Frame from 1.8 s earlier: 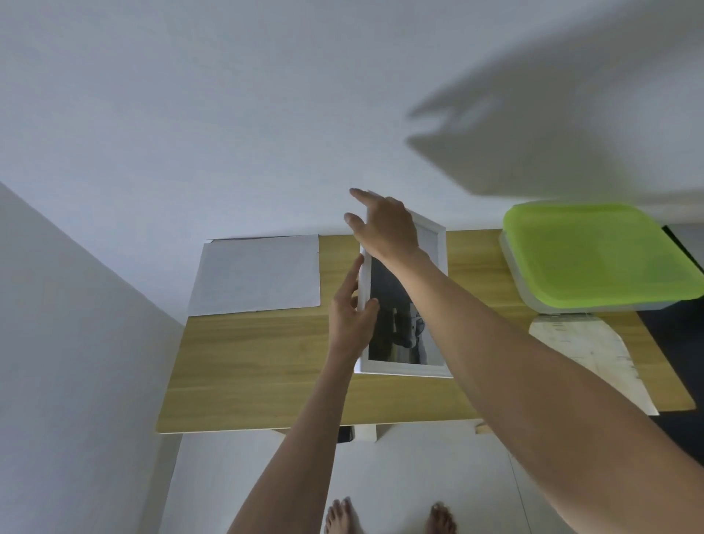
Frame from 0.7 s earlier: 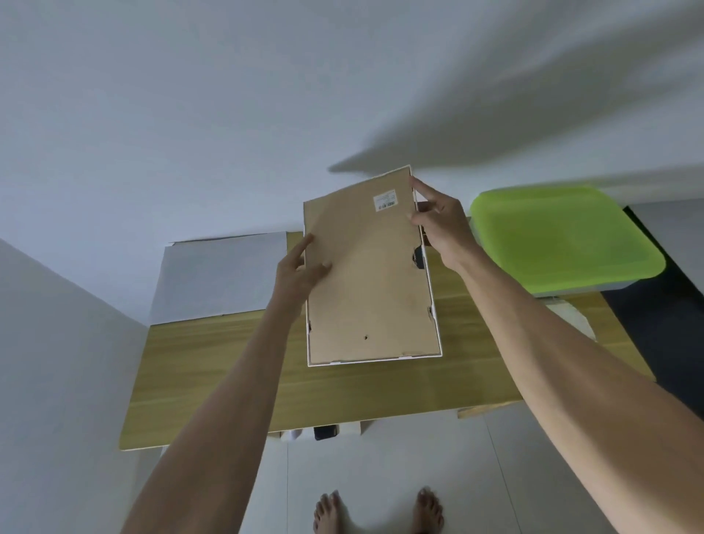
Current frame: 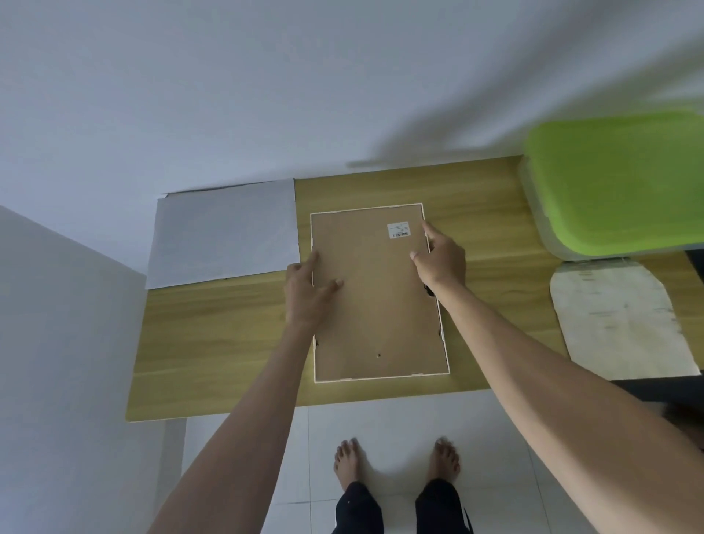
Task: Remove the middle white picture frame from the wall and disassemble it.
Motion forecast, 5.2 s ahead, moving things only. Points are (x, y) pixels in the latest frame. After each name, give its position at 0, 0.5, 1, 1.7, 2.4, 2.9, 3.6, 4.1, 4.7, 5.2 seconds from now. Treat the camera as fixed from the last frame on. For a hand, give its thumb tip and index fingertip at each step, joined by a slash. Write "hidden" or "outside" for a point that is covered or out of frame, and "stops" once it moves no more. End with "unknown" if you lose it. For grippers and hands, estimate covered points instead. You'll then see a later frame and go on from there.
brown backing board: (375, 291) (366, 288) (363, 288) (363, 287) (373, 273) (447, 257) (490, 280) stops
dark car interior picture: hidden hidden hidden hidden (339, 281) (339, 281) (339, 281) (339, 281) (339, 281) (363, 280)
left hand: (342, 280)/(315, 250) (331, 280)/(310, 257) (354, 332)/(302, 278) (361, 383)/(302, 301) (350, 350)/(289, 287) (416, 277)/(383, 242) (464, 297)/(440, 282) (462, 311)/(440, 284) (370, 289)/(330, 270) (361, 307)/(328, 288)
right hand: (416, 253)/(418, 219) (406, 249)/(415, 228) (407, 278)/(411, 264) (392, 283)/(405, 261) (409, 275)/(421, 239) (484, 258)/(503, 221) (529, 273)/(537, 249) (517, 280)/(528, 262) (423, 276)/(420, 260) (391, 292)/(398, 276)

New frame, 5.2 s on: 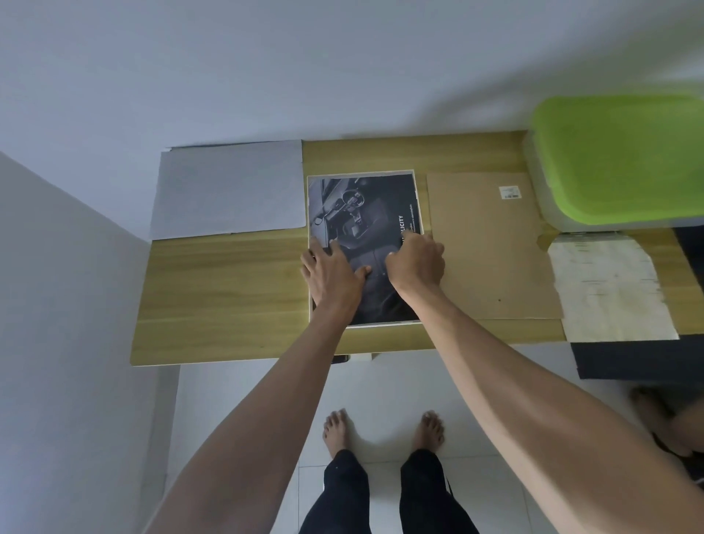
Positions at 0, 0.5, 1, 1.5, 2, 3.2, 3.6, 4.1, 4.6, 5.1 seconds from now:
dark car interior picture: (366, 246) (368, 246) (370, 245) (369, 246) (371, 244) (401, 168) (381, 206) (480, 261) (599, 295) (608, 287)
left hand: (367, 265)/(336, 246) (367, 265)/(332, 243) (368, 265)/(333, 242) (367, 265)/(333, 241) (368, 263)/(333, 241) (361, 213)/(335, 189) (306, 225)/(303, 191) (436, 255)/(427, 224) (569, 290)/(558, 263) (582, 280)/(565, 253)
right hand: (398, 252)/(404, 238) (400, 244)/(410, 224) (408, 233)/(420, 219) (409, 233)/(421, 220) (414, 231)/(412, 227) (441, 195)/(451, 177) (476, 186)/(483, 150) (581, 261)/(566, 231) outside outside

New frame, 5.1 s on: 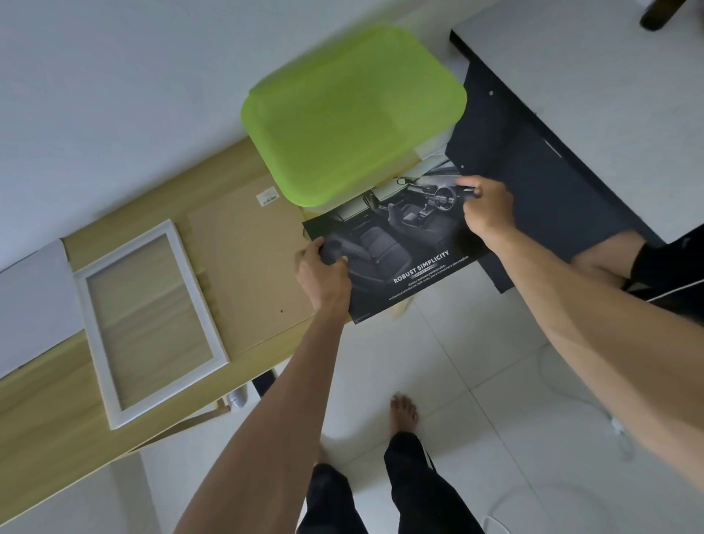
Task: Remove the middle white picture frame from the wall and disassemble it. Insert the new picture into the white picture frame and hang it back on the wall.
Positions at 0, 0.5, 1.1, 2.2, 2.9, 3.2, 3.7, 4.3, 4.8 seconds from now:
dark car interior picture: (398, 239) (398, 237) (410, 227) stops
white Document Frame A4 sheet: (36, 306) (36, 306) (36, 306) (36, 306) (30, 313) (11, 317) outside (28, 301) (123, 325)
left hand: (342, 257)/(321, 238) (342, 256)/(323, 240) (262, 258)/(249, 247) outside outside outside outside outside (64, 348)/(43, 326)
right hand: (479, 204)/(456, 182) (459, 206)/(452, 180) (391, 212)/(380, 198) (39, 331)/(47, 305) (42, 311)/(42, 293) (22, 301)/(14, 282) outside (19, 245)/outside (144, 300)/(134, 276)

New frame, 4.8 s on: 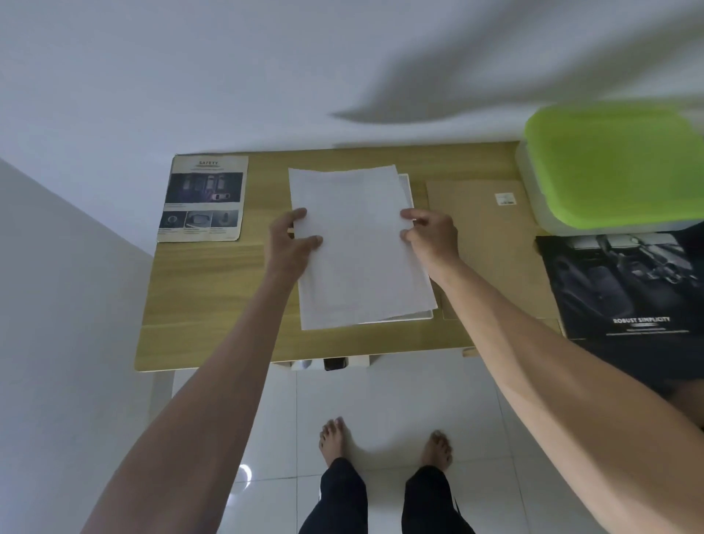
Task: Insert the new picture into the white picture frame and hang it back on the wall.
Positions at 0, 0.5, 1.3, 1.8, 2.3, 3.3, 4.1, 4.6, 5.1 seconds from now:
brown backing board: (492, 249) (492, 249) (492, 249) (492, 249) (487, 252) (366, 248) stops
left hand: (321, 242)/(305, 215) (331, 251)/(314, 225) (337, 229)/(324, 214) (479, 249)/(449, 229) (479, 247)/(449, 223) (343, 250)/(312, 230) (344, 251)/(319, 245) (343, 250)/(319, 234) (351, 265)/(317, 231)
right hand: (406, 235)/(403, 211) (418, 249)/(418, 223) (419, 232)/(424, 216) (528, 256)/(526, 240) (527, 254)/(530, 240) (403, 252)/(409, 226) (402, 253)/(403, 228) (400, 251)/(405, 227) (386, 285)/(409, 225)

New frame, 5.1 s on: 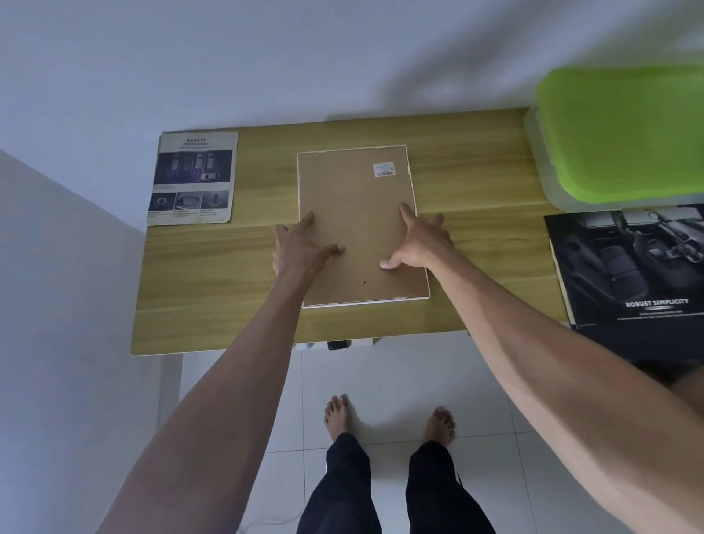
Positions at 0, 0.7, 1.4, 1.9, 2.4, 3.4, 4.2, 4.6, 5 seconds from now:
large white picture frame: (359, 225) (361, 228) (360, 227) (376, 198) (405, 143) (383, 129) hidden hidden hidden
brown backing board: (359, 225) (361, 228) (360, 227) (376, 198) (399, 162) hidden hidden hidden hidden
white Document Frame A4 sheet: hidden hidden hidden hidden hidden (381, 126) hidden outside outside
left hand: (344, 248)/(309, 212) (351, 275)/(314, 220) (345, 263)/(310, 224) (365, 249)/(332, 214) (423, 72)/(387, 37) (298, 116)/(291, 40) unknown
right hand: (381, 268)/(406, 204) (386, 283)/(414, 219) (396, 268)/(412, 217) (426, 212)/(437, 167) (432, 178)/(441, 104) (472, 121)/(473, 78) unknown

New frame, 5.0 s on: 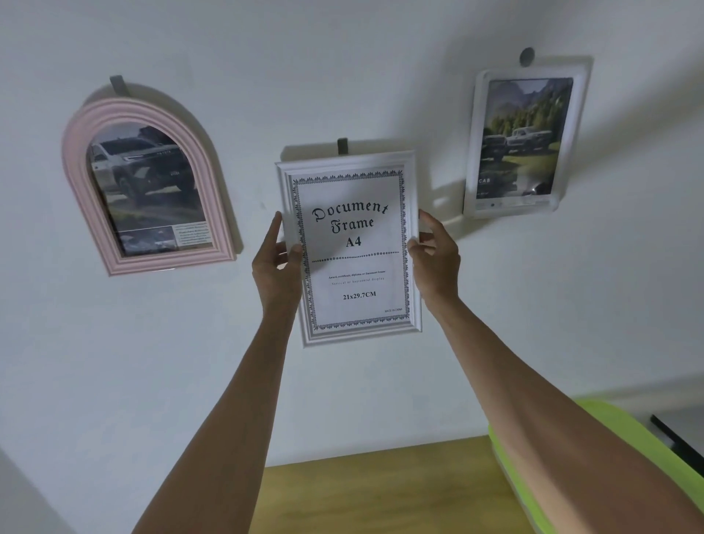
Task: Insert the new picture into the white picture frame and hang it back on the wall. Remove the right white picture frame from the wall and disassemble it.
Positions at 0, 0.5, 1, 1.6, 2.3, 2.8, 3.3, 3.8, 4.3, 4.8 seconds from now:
small white frame with truck photo: (524, 141) (524, 141) (524, 141) (524, 141) (528, 137) (532, 136) (499, 233) (423, 458) outside outside
left hand: (299, 248)/(277, 214) (294, 249)/(278, 222) (294, 253)/(278, 221) (349, 208)/(331, 169) (501, 171)/(482, 127) (482, 182)/(490, 122) (452, 275)/(451, 218) (382, 498)/(371, 435) outside outside
right hand: (413, 243)/(417, 214) (403, 244)/(407, 220) (405, 243)/(410, 222) (464, 197)/(479, 172) (560, 169)/(574, 148) (573, 165)/(588, 137) (548, 259)/(553, 232) (482, 488)/(471, 450) outside (340, 512)/(337, 477)

